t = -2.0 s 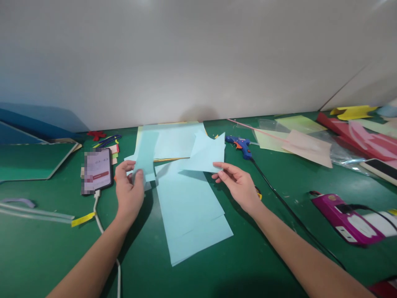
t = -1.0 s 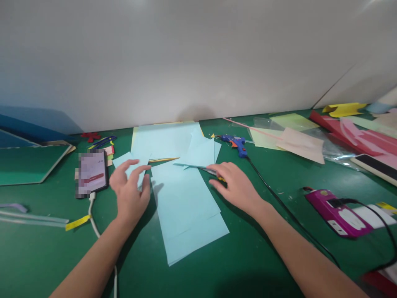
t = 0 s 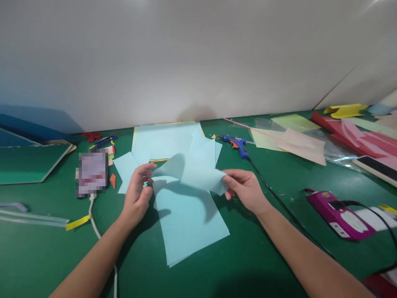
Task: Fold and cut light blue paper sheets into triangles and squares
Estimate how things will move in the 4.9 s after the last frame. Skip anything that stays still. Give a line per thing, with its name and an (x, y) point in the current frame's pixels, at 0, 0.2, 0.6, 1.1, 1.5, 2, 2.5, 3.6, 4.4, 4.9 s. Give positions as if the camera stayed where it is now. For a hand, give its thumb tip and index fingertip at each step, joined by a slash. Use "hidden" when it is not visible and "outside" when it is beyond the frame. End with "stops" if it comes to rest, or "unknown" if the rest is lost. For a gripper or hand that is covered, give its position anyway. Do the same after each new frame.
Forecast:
light blue paper sheet: (188, 172) (185, 181) (187, 196) (193, 231) (190, 225) (191, 213) (198, 213) (197, 216) (201, 216) (201, 219)
left hand: (155, 182)/(153, 166) (166, 182)/(152, 161) (166, 184)/(159, 169) (168, 184)/(164, 185) (175, 192)/(164, 190) (170, 184)/(162, 185) (174, 187)/(173, 190) (181, 196)/(170, 181) (185, 203)/(182, 192) (187, 208)/(185, 197)
right hand: (222, 177)/(214, 178) (221, 169)/(210, 164) (215, 177)/(210, 167) (210, 189)/(201, 185) (209, 185)/(204, 168) (212, 181)/(214, 170) (192, 208)/(188, 212) (191, 204)/(195, 199) (194, 201)/(193, 186) (188, 197)/(190, 193)

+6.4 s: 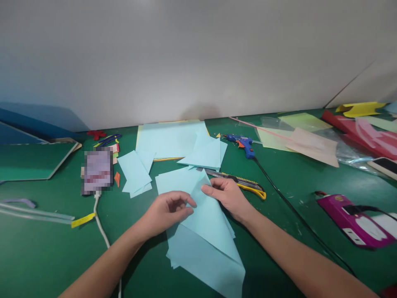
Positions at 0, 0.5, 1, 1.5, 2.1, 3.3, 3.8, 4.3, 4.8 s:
light blue paper sheet: (205, 232) (206, 232) (206, 232) (204, 234) (201, 213) stops
left hand: (193, 211)/(194, 210) (190, 210)/(198, 206) (190, 211)/(199, 203) (189, 217)/(204, 204) (179, 197)/(186, 185) (178, 195)/(187, 197) (187, 229)/(189, 197) stops
right hand: (200, 189)/(202, 192) (200, 189)/(204, 193) (200, 190)/(205, 194) (202, 184)/(203, 188) (200, 192)/(191, 189) (198, 195)/(189, 191) (193, 207)/(188, 193) stops

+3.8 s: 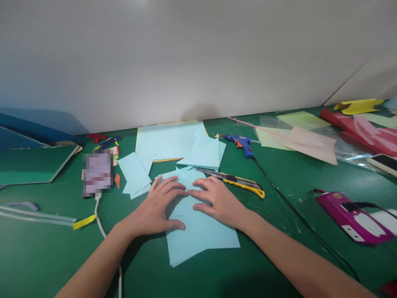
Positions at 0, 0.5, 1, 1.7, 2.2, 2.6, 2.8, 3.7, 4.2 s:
left hand: (187, 229)/(188, 198) (187, 228)/(188, 198) (187, 228)/(187, 198) (184, 204)/(185, 201) stops
right hand: (192, 207)/(187, 194) (192, 207)/(187, 194) (192, 207)/(187, 194) (197, 202)/(194, 198) (217, 204)/(218, 212) (219, 205)/(222, 212) (205, 194)/(206, 200) (184, 175)/(180, 176) (198, 185)/(189, 179)

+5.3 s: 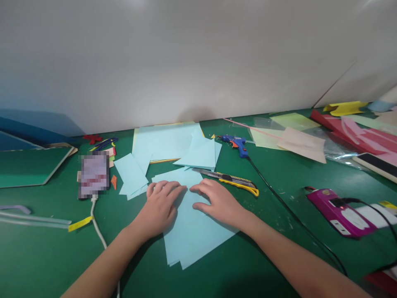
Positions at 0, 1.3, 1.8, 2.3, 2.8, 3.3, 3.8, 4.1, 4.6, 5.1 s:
light blue paper sheet: (193, 217) (186, 193) (188, 208) (186, 207) (185, 202) (186, 194) stops
left hand: (168, 203)/(185, 190) (150, 177)/(156, 176) (158, 184)/(170, 187) (172, 194)/(182, 178) (180, 200)/(185, 199) (178, 197)/(180, 191) (176, 202)/(183, 196) (175, 203)/(185, 206) (174, 203)/(192, 202) (174, 204)/(192, 202)
right hand: (193, 205)/(190, 192) (209, 224)/(199, 166) (211, 197)/(194, 207) (206, 211)/(195, 217) (204, 207)/(199, 210) (197, 195)/(201, 193) (203, 193)/(201, 189) (202, 193)/(201, 191) (201, 192)/(199, 194) (202, 191)/(204, 194)

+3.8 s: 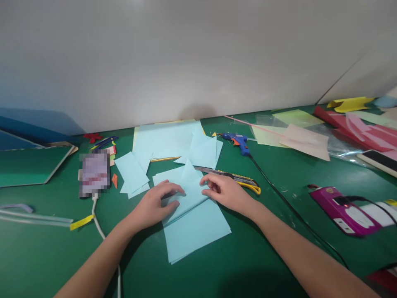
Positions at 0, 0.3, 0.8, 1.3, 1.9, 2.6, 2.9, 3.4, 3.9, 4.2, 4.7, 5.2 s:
yellow utility knife: (233, 177) (233, 177) (233, 177) (233, 177) (233, 177) (233, 177) (233, 177) (233, 177) (233, 177) (229, 177) (230, 174) (234, 185)
left hand: (177, 200)/(184, 195) (176, 202)/(186, 205) (175, 202)/(193, 201) (175, 202)/(193, 200) (182, 205)/(193, 201) (182, 205)/(191, 204) (182, 204)/(191, 203) (182, 204)/(191, 203) (186, 213)/(191, 203) (186, 219)/(190, 195) (184, 218)/(191, 196) (185, 219)/(189, 205)
right hand: (204, 191)/(202, 187) (203, 191)/(202, 189) (202, 191)/(200, 192) (204, 190)/(205, 192) (202, 194)/(204, 197) (193, 212)/(192, 214) (182, 230)/(179, 224) (184, 229)/(179, 225) (215, 196)/(223, 206) (219, 180)/(216, 184) (226, 175)/(217, 168) (221, 185)/(208, 183)

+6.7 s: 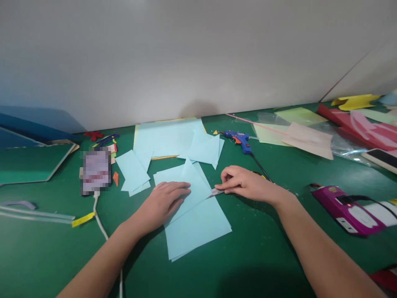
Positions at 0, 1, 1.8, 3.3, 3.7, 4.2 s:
yellow utility knife: (238, 186) (229, 186) (228, 184) (201, 203) (200, 205) (205, 204)
left hand: (183, 199)/(192, 193) (179, 195)/(189, 189) (178, 193)/(187, 188) (178, 194)/(187, 188) (178, 193)/(186, 188) (170, 189)/(184, 185)
right hand: (222, 189)/(213, 192) (215, 191)/(208, 190) (213, 189)/(208, 193) (193, 210)/(185, 210) (190, 213)/(183, 211) (201, 198)/(196, 200)

